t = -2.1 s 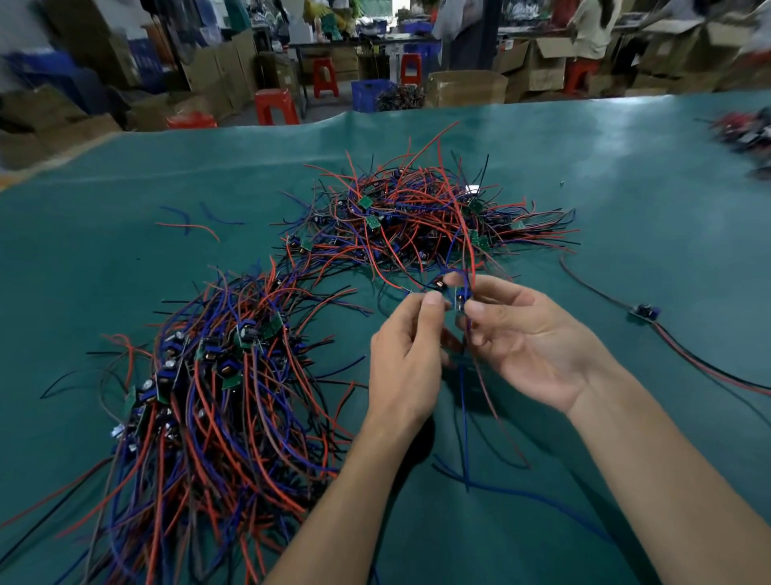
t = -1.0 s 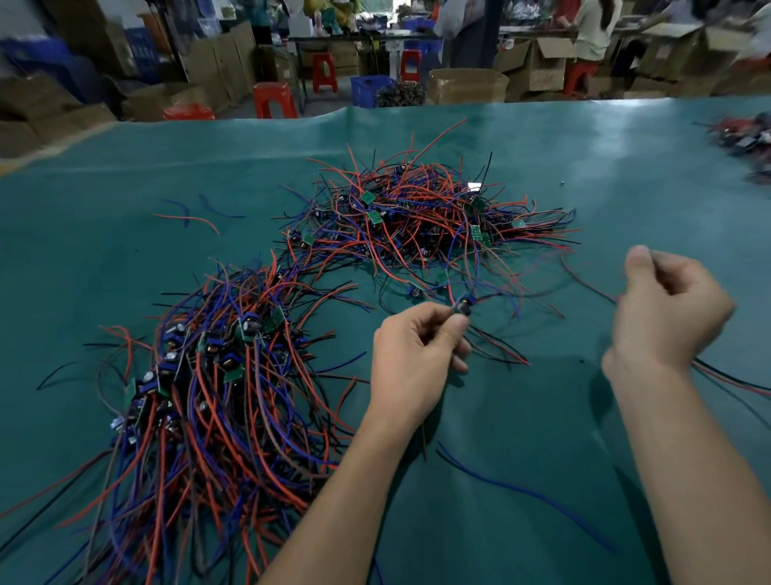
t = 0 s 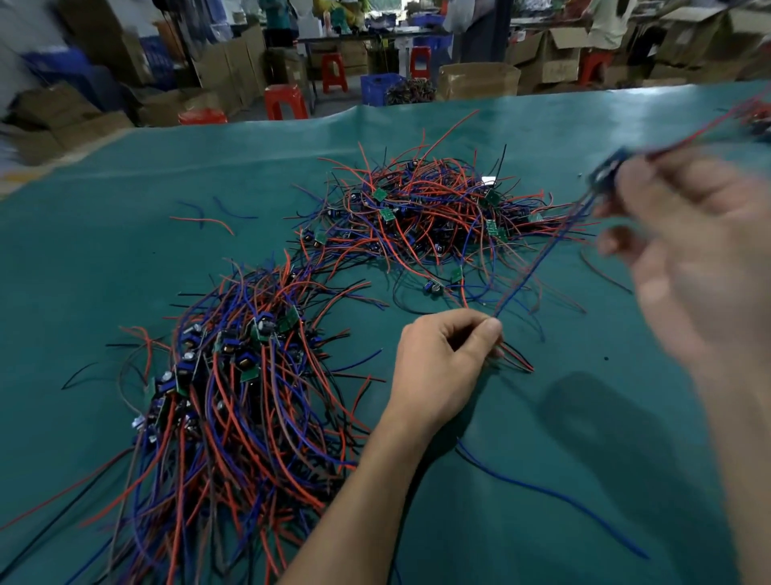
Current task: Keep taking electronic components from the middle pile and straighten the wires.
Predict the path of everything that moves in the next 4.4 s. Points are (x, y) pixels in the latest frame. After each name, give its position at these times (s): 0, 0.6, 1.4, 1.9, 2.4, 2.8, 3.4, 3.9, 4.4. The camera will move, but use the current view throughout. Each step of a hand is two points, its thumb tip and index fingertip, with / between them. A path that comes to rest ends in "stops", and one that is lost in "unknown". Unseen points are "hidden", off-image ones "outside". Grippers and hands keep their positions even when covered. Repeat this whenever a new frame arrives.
small circuit board with wires: (432, 288) (432, 285) (470, 294) (470, 298) (474, 291) (494, 308) (458, 286) (565, 162) hidden
left hand: (493, 324)/(499, 346) (461, 315)/(472, 324) (460, 297)/(470, 306) (467, 307)/(469, 305) (458, 311)/(463, 310) (474, 323)/(489, 328) (450, 308)/(463, 315) (477, 314)/(482, 335) (441, 307)/(444, 310)
right hand: (653, 150)/(627, 157) (424, 262)/(422, 254) (469, 291)/(478, 293) (459, 295)/(451, 291) (472, 275)/(477, 282) (549, 236)/(553, 246) (452, 300)/(457, 294) (562, 160)/(576, 153) (384, 226)/(425, 243)

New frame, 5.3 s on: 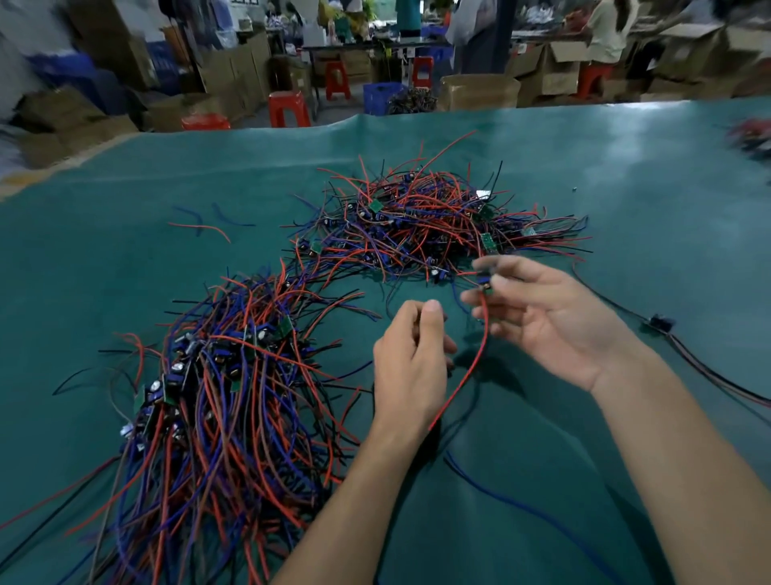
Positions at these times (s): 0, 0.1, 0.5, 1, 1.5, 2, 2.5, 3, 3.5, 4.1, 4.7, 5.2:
small circuit board with wires: (484, 283) (467, 293) (463, 309) (468, 313) (477, 322) (482, 328) (463, 313) (475, 143) (260, 336) stops
small circuit board with wires: (435, 274) (435, 274) (435, 274) (435, 274) (435, 274) (435, 274) (435, 274) (435, 274) (449, 278) (466, 284) (468, 318) (468, 316)
left hand: (437, 302)/(449, 327) (452, 306)/(462, 326) (460, 325)/(467, 315) (458, 327)/(467, 335) (465, 328)/(466, 351) (468, 330)/(469, 351) (457, 322)/(460, 345) (478, 334)/(479, 353) (458, 329)/(466, 340) (446, 306)/(454, 321) (457, 330)/(462, 352) (458, 321)/(462, 345)
right hand: (496, 283)/(477, 266) (476, 302)/(465, 283) (464, 298)/(467, 293) (471, 287)/(511, 289) (481, 291)/(496, 285) (594, 241)/(610, 243) (458, 298)/(458, 298) (529, 90)/(527, 104) (414, 244)/(409, 224) (464, 274)/(461, 274) (460, 297)/(459, 293) (473, 304)/(461, 300)

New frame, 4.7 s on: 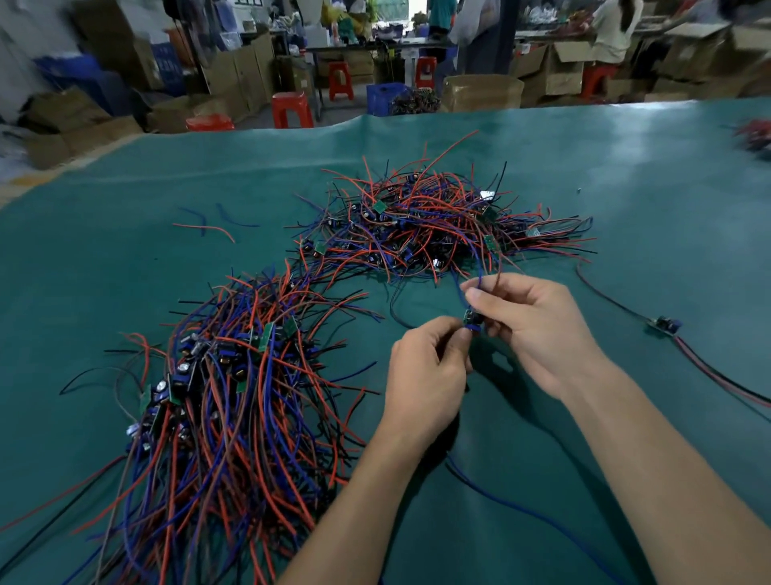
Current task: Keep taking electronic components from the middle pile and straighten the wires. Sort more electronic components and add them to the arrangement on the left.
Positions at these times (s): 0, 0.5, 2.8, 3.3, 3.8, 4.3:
small circuit board with wires: hidden hidden (406, 261) (501, 236) (455, 314) (452, 312)
left hand: (462, 330)/(467, 352) (463, 321)/(467, 346) (449, 316)/(458, 343) (440, 331)/(453, 328) (440, 298)/(454, 332) (439, 297)/(460, 341)
right hand: (465, 297)/(464, 293) (478, 305)/(466, 301) (380, 269)/(374, 253) (497, 239)/(505, 223) (466, 311)/(459, 295) (449, 311)/(450, 312)

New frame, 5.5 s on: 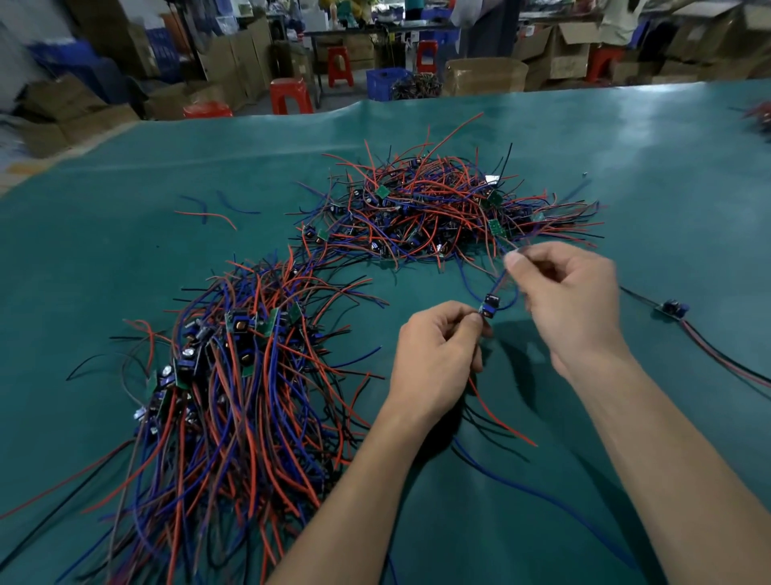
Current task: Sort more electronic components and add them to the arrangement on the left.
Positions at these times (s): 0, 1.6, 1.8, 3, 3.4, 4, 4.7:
small circuit board with wires: hidden hidden hidden (452, 304) (462, 306) (464, 301) (496, 310)
left hand: (473, 316)/(489, 338) (465, 318)/(479, 328) (463, 318)/(476, 319) (441, 302)/(460, 329) (449, 291)/(461, 320) (454, 292)/(464, 317) (472, 317)/(489, 332)

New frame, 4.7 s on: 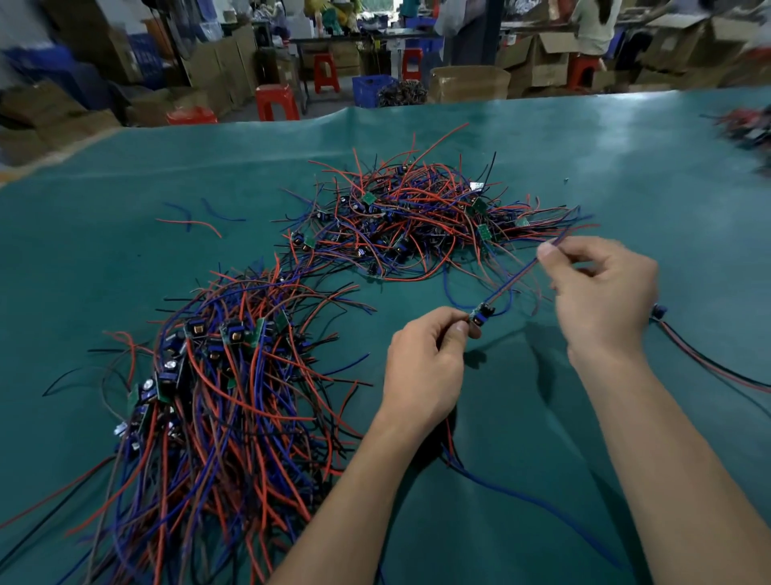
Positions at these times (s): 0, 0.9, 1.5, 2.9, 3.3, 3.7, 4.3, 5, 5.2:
small circuit board with wires: (482, 315) (531, 228) hidden hidden hidden hidden hidden hidden hidden
small circuit board with wires: hidden hidden hidden (454, 312) (480, 313) (449, 296) (543, 125) hidden hidden
left hand: (458, 322)/(476, 337) (453, 317)/(466, 336) (439, 331)/(451, 338) (444, 319)/(456, 308) (456, 323)/(471, 329) (431, 310)/(443, 316) (460, 319)/(463, 336) (446, 323)/(457, 324) (443, 318)/(454, 324)
right hand: (548, 236)/(549, 247) (534, 224)/(540, 221) (262, 215)/(303, 242) (450, 294)/(446, 296) (522, 239)/(530, 256) (530, 243)/(521, 266) (510, 120)/(513, 122) (470, 265)/(460, 268) (476, 261)/(462, 261)

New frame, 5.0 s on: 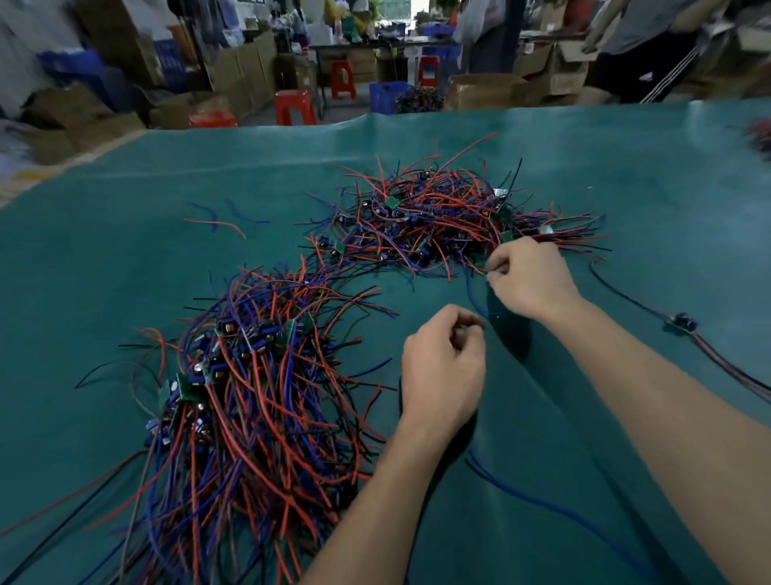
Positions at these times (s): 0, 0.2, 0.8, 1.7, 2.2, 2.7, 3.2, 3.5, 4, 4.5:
small circuit board with wires: hidden hidden (464, 301) (490, 312) (520, 317) (488, 304) (555, 274) (605, 185) (278, 322) (278, 322)
small circuit board with wires: hidden hidden (500, 270) (500, 270) (500, 270) (500, 270) (500, 270) (500, 270) (510, 278) (519, 286)
left hand: (471, 330)/(483, 331) (470, 325)/(480, 331) (462, 313)/(481, 328) (490, 328)/(498, 338) (490, 335)/(506, 342) (473, 323)/(489, 324) (507, 339)/(516, 349) (504, 340)/(510, 343) (488, 339)/(494, 335) (473, 335)/(480, 334)
right hand: (494, 272)/(483, 274) (502, 268)/(487, 268) (497, 309)/(497, 321) (492, 291)/(498, 297) (650, 248)/(653, 259) (488, 285)/(487, 297) (539, 267)/(569, 261) (602, 157)/(646, 151) (414, 251)/(424, 241) (515, 283)/(509, 272)

